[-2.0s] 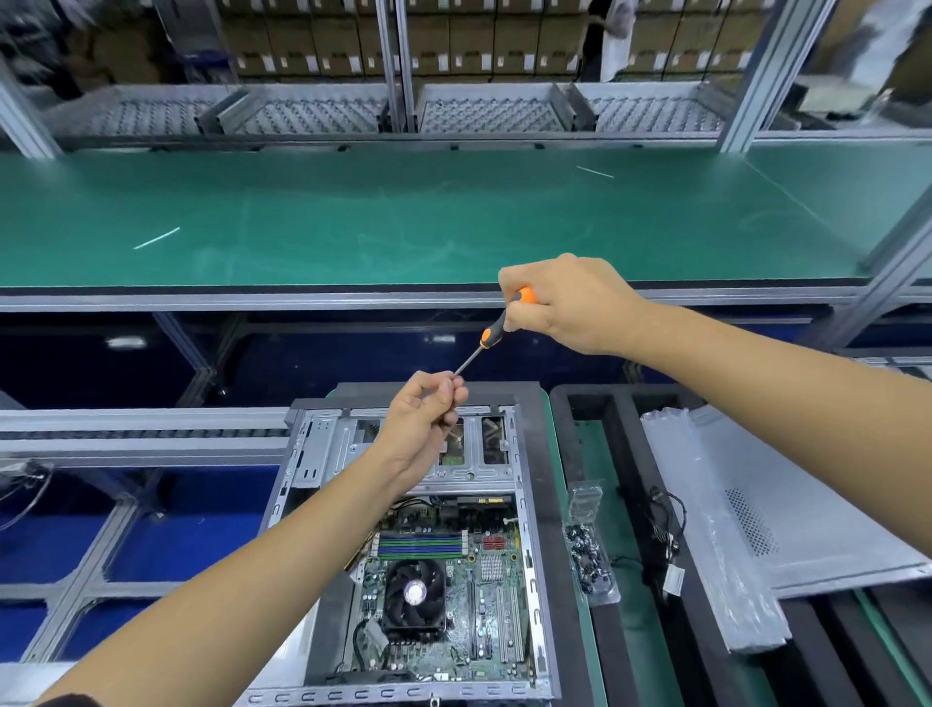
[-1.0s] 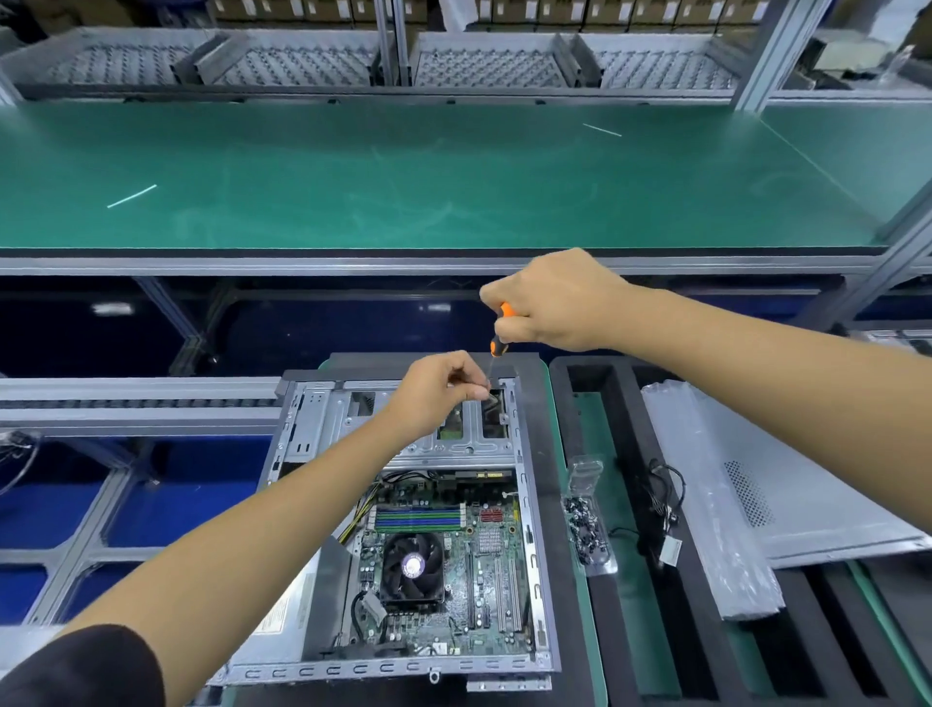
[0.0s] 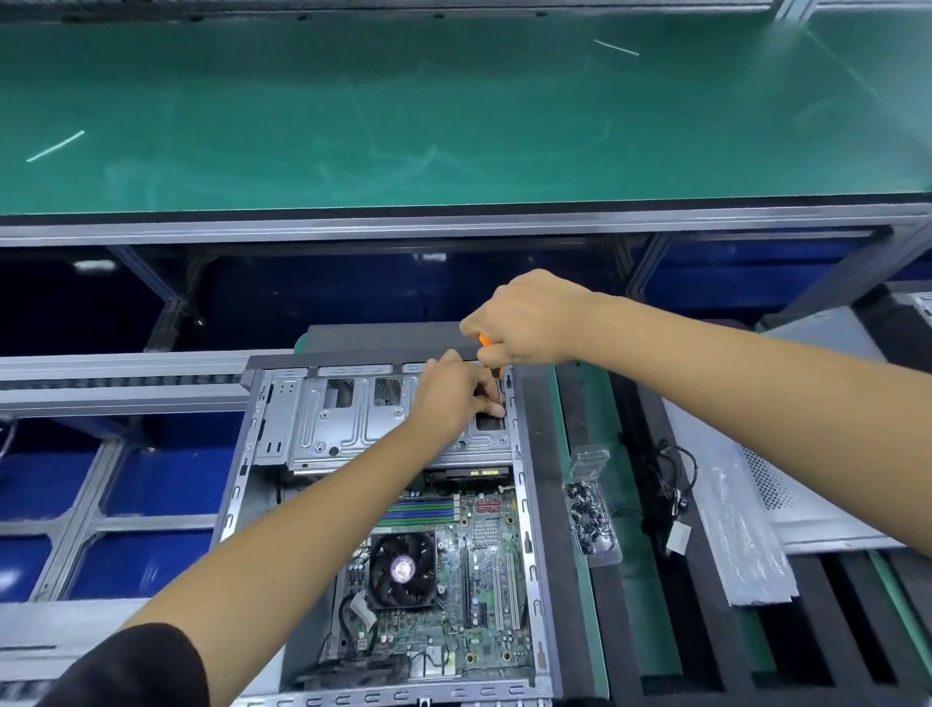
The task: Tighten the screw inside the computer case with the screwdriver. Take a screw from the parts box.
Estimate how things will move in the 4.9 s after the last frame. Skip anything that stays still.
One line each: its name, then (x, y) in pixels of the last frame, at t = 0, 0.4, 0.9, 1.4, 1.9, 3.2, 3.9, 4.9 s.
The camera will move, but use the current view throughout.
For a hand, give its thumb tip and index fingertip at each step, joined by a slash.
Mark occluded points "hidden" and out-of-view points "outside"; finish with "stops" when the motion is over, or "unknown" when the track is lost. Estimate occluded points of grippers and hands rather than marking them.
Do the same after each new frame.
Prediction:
orange and black screwdriver: (489, 354) (498, 358) (501, 361) (496, 349) (496, 350) (498, 348) (537, 388) (670, 502)
left hand: (499, 412)/(495, 405) (499, 412)/(494, 404) (509, 395)/(504, 382) (526, 393)/(517, 356) (518, 383)/(511, 361) (521, 382)/(508, 365) (547, 431)/(523, 372) (588, 514)/(586, 508)
right hand: (489, 341)/(508, 332) (495, 333)/(516, 334) (506, 334)/(499, 327) (501, 342)/(506, 332) (491, 345)/(499, 326) (500, 349)/(519, 327) (545, 380)/(536, 378) (672, 495)/(683, 489)

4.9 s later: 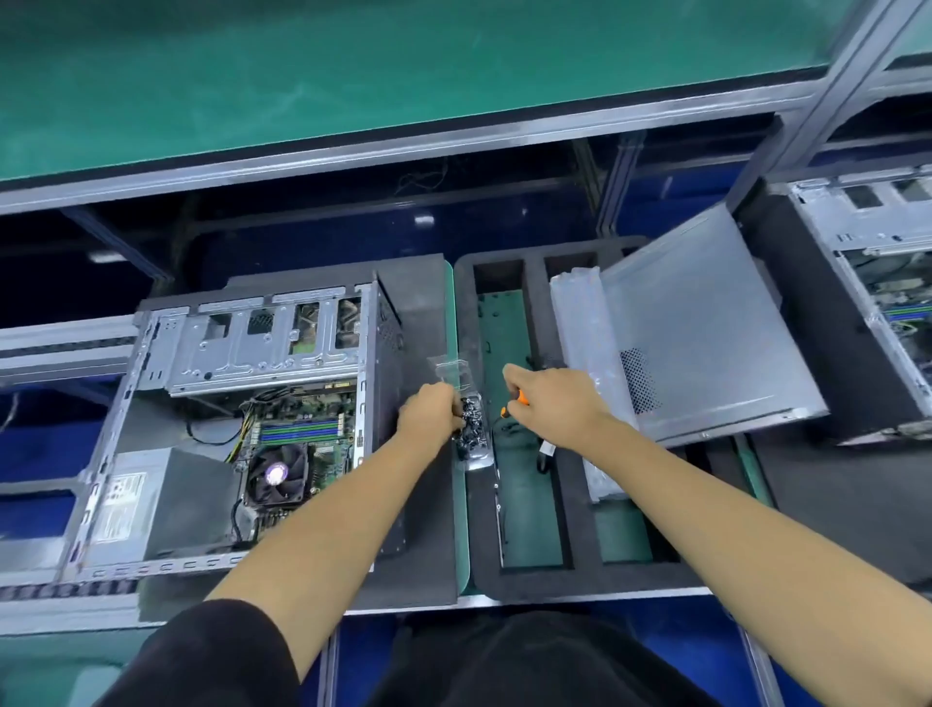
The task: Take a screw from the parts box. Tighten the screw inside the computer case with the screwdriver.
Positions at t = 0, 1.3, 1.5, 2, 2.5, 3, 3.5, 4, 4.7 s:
orange and black screwdriver: (513, 405) (434, 312) (384, 310) (312, 310) (315, 302) (313, 295) (310, 306) (311, 311) (316, 311)
small screw: hidden (398, 351) (357, 353) (310, 350) (344, 338) hidden hidden hidden hidden
left hand: (459, 426)/(459, 421) (389, 356)/(391, 356) (350, 355)/(348, 355) (305, 352)/(303, 350) (342, 351)/(337, 336) (361, 363)/(350, 340) (356, 358)/(341, 342) (353, 359)/(347, 348) (358, 358)/(352, 349)
right hand: (516, 398)/(524, 392) (454, 293)/(460, 289) (403, 292)/(407, 290) (327, 288)/(338, 286) (324, 279)/(325, 277) (314, 289)/(312, 284) (303, 284)/(306, 279) (301, 279)/(306, 277) (309, 280)/(314, 278)

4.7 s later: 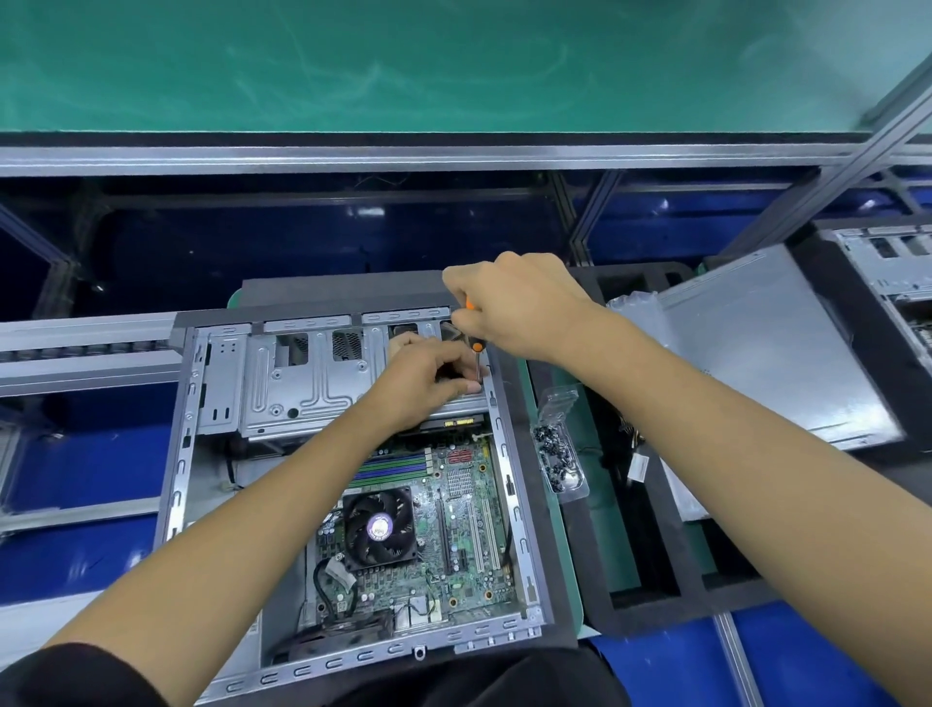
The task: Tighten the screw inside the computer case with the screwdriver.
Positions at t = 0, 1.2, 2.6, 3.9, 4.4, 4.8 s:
left hand: (479, 389)/(473, 378) (478, 386)/(468, 372) (500, 366)/(486, 352) (505, 363)/(490, 354) (508, 375)/(495, 347) (484, 364)/(500, 351)
right hand: (467, 304)/(479, 303) (478, 316)/(488, 315) (494, 332)/(473, 319) (475, 311)/(500, 302) (489, 320)/(496, 314) (493, 341)/(482, 326)

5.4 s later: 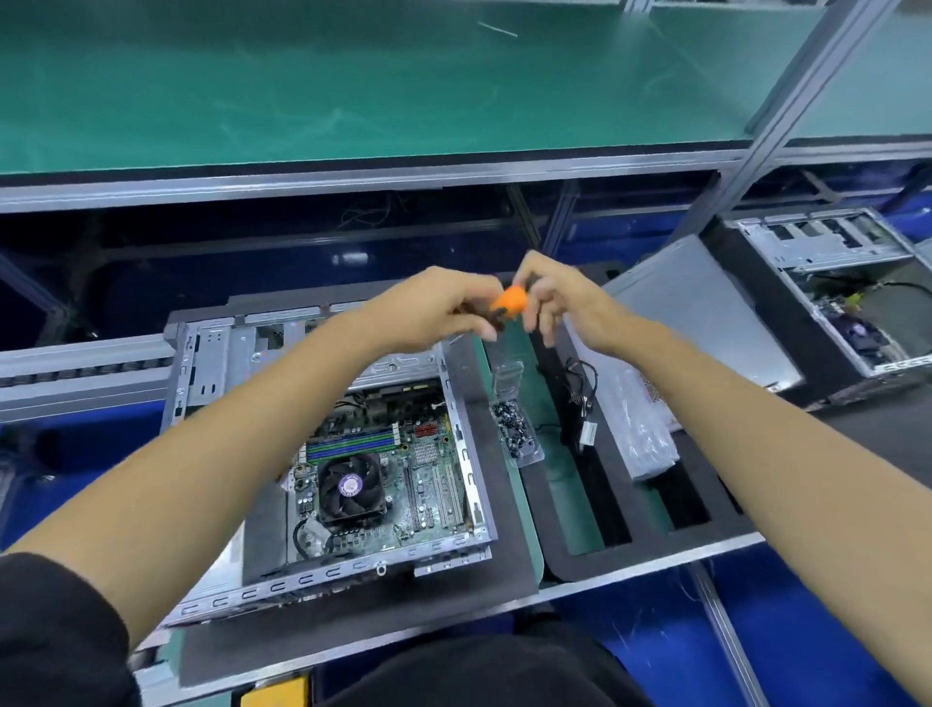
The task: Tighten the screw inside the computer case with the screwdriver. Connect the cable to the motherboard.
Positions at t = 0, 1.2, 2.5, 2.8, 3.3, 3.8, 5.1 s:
orange and black screwdriver: (499, 309) (483, 465) (476, 466) (476, 466) hidden hidden hidden
black SATA cable: (580, 383) (597, 397) (577, 303) (422, 385) (336, 469) (316, 447) (362, 404)
left hand: (485, 335)/(490, 323) (485, 457)/(489, 441) (576, 256)/(584, 249) (284, 368)/(328, 357) (278, 427)/(282, 425) (291, 392)/(269, 400) (335, 399)/(339, 385)
right hand: (532, 285)/(521, 298) (618, 380)/(605, 381) (593, 299)/(617, 295) (482, 327)/(496, 319) (385, 422)/(387, 430) (351, 456)/(339, 432) (381, 398)/(385, 414)

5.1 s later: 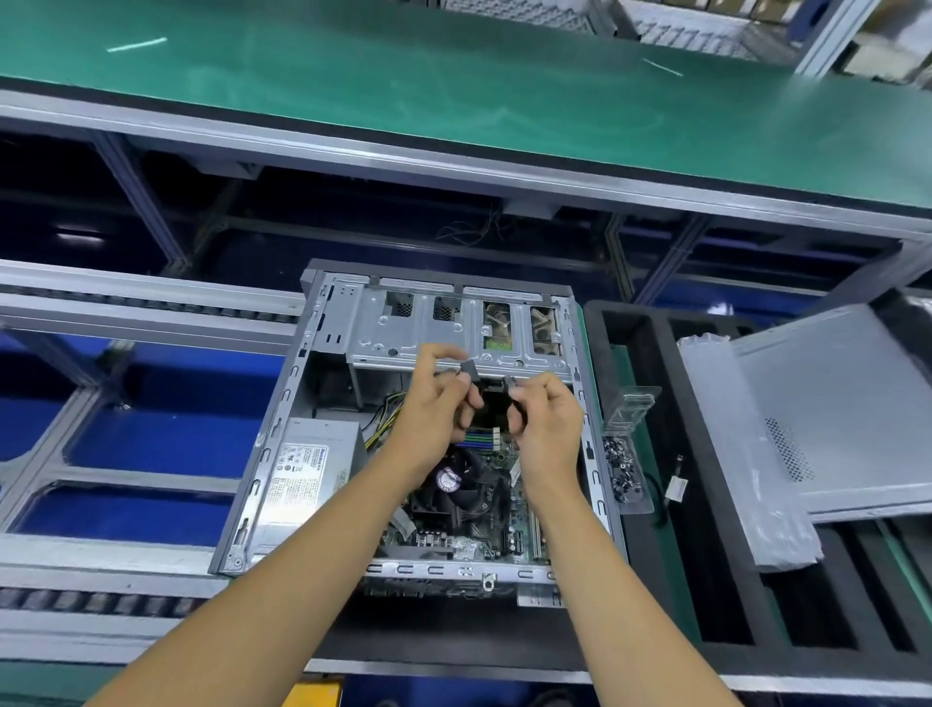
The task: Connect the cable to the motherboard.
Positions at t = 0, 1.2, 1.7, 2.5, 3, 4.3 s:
black SATA cable: (491, 391) (486, 430) (475, 498) (502, 454) (527, 437) (539, 418)
left hand: (464, 378)/(474, 363) (464, 370)/(488, 388) (443, 362)/(451, 387) (467, 401)/(483, 408) (508, 411)/(513, 410) (536, 417)/(533, 410)
right hand: (512, 389)/(520, 405) (518, 399)/(509, 376) (535, 396)/(547, 394) (533, 436)/(537, 438) (538, 416)/(536, 416) (541, 416)/(538, 418)

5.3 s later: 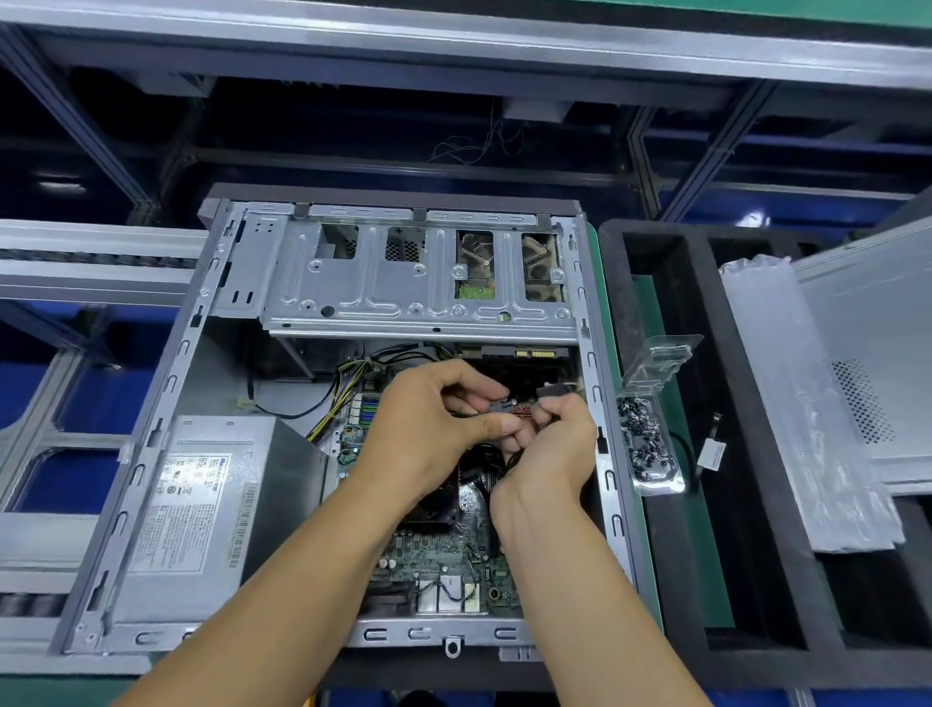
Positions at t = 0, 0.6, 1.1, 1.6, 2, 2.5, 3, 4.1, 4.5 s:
black SATA cable: (524, 404) (521, 401) (517, 396) (520, 404) (517, 407) (512, 384) (512, 378) (507, 364) (505, 365)
left hand: (519, 427)/(506, 394) (522, 420)/(496, 385) (516, 405)/(493, 384) (491, 401)/(498, 375) (491, 396)/(479, 388) (495, 401)/(479, 396) (505, 399)/(490, 397) (493, 398)/(487, 397) (485, 401)/(479, 409)
right hand: (530, 404)/(538, 410) (527, 402)/(521, 400) (526, 422)/(538, 411) (526, 394)/(526, 392) (524, 378)/(525, 371) (541, 377)/(531, 370) (544, 372)/(527, 372) (544, 372)/(510, 371) (541, 371)/(510, 374)

